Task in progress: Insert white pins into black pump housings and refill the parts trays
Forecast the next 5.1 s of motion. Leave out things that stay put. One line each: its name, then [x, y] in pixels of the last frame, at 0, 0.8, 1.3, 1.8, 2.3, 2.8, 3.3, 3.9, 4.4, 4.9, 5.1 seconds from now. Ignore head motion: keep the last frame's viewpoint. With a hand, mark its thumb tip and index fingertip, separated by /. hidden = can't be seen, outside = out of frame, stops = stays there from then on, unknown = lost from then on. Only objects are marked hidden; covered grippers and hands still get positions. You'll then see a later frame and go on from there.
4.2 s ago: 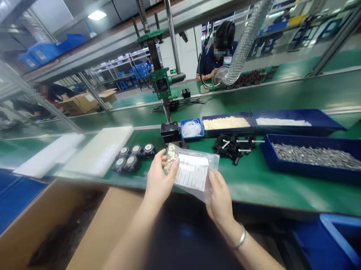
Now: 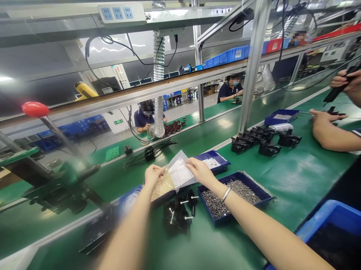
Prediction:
clear plastic parts bag with white label: [178, 172] [178, 169] [178, 169] [176, 169] [176, 167] [179, 161] [178, 162] [178, 161] [179, 155] [172, 155] [171, 156]
left hand: [146, 168]/[146, 170] [151, 165]/[153, 167] [150, 166]/[151, 168] unknown
right hand: [173, 166]/[171, 168] [173, 163]/[171, 165] [174, 163]/[172, 166] [171, 162]/[170, 165] [170, 159]/[169, 162] [174, 156]/[173, 158] [173, 156]/[170, 158] [172, 156]/[170, 158] [175, 151]/[174, 153] [167, 150]/[168, 155] [165, 151]/[169, 155]

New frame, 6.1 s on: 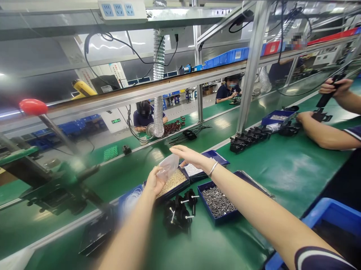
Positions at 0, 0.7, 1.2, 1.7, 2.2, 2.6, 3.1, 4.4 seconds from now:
clear plastic parts bag with white label: [168, 167] [171, 162] [175, 163] [175, 162] [174, 164] [175, 164] [175, 162] [168, 153]
left hand: [148, 169]/[149, 166] [158, 181]/[160, 173] [165, 185]/[165, 181] [164, 176]/[163, 171] [153, 164]/[155, 163] [149, 162]/[151, 163] [149, 160]/[151, 161] [146, 165]/[150, 166]
right hand: [156, 152]/[155, 151] [162, 146]/[167, 152] [163, 144]/[169, 151] [165, 147]/[169, 152] [167, 152]/[169, 158] [165, 149]/[169, 159] [165, 149]/[170, 158] [163, 144]/[163, 143]

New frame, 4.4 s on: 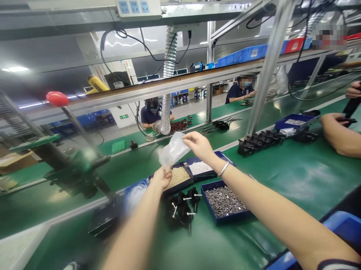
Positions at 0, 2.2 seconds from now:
clear plastic parts bag with white label: [174, 151] [171, 165]
right hand: [170, 142]/[170, 141] [172, 156]/[175, 163]

